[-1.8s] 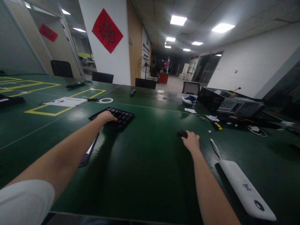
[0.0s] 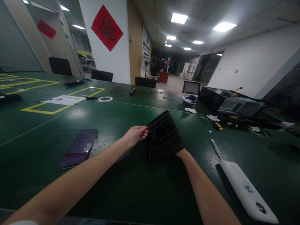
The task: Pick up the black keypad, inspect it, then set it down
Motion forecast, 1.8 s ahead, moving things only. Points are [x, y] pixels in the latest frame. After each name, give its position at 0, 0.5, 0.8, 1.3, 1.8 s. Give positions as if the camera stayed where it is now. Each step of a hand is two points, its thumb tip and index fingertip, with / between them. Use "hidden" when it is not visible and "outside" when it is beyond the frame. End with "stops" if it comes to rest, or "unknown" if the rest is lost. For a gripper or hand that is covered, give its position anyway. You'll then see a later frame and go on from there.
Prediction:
left hand: [146, 129]/[148, 128] [155, 135]/[153, 136] [155, 136]/[154, 136] [155, 135]/[152, 140] [151, 134]/[152, 134]

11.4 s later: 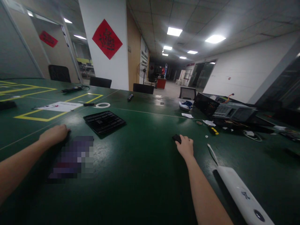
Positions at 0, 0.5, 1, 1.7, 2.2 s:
black keypad: [105, 123] [108, 123] [140, 126] [161, 143] [161, 142]
black computer mouse: [177, 139] [177, 138] [168, 138] hidden hidden
right hand: [177, 141]/[180, 135] [176, 141]/[180, 135] [168, 142]/[168, 134] unknown

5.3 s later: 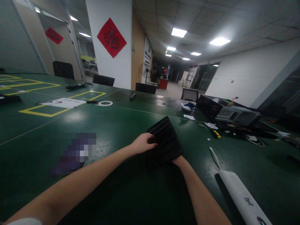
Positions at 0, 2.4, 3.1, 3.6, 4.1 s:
black keypad: [164, 142] [121, 121] [163, 143] stops
left hand: [157, 146]/[155, 142] [120, 123]/[113, 125] [156, 145]/[155, 139] [147, 132]/[144, 136] [152, 141]/[150, 141]
right hand: [164, 144]/[159, 143] [179, 142]/[182, 136] [161, 144]/[158, 137] unknown

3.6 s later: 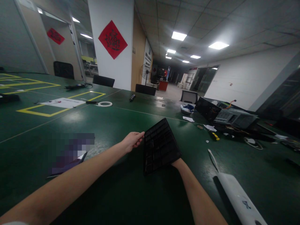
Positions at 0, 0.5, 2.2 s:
left hand: [146, 133]/[143, 138] [151, 142]/[149, 142] [150, 144]/[152, 144]

